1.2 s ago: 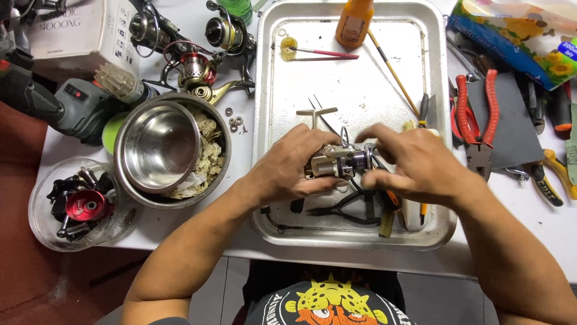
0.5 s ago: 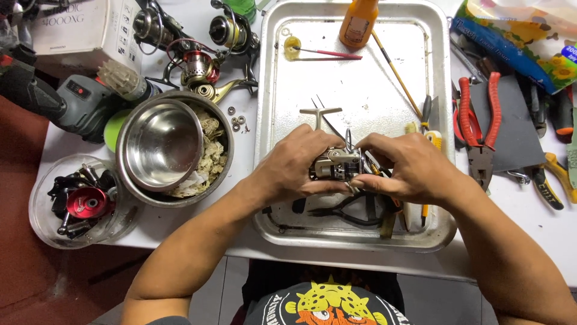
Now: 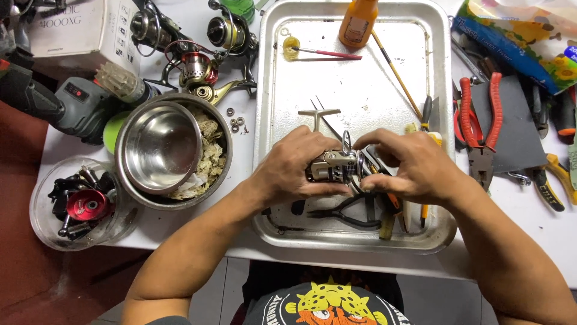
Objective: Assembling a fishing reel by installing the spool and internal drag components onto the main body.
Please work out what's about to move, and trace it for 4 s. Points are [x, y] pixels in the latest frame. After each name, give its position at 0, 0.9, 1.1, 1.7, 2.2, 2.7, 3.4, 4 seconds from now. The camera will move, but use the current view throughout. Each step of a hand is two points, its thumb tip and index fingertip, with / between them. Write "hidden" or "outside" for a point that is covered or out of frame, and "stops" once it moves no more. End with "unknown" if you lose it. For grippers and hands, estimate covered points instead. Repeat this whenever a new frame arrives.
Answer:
silver fishing reel with purple spool: [336, 165] [100, 176] outside outside outside outside [77, 170] [14, 153]
clear plastic tub of reel parts: [81, 203] [81, 203] [81, 203] [81, 203] [82, 207] [79, 213] [300, 122] [310, 145]
left hand: [349, 192]/[342, 148] [127, 214]/[83, 168] outside outside outside outside [99, 231]/[27, 171] [36, 216]/[5, 123]
right hand: [360, 182]/[358, 148] [365, 144]/[364, 133] [303, 188]/[301, 176] [116, 234]/[103, 221] [126, 240]/[114, 236] [147, 257]/[126, 253] [336, 180]/[335, 175] [340, 184]/[337, 176]

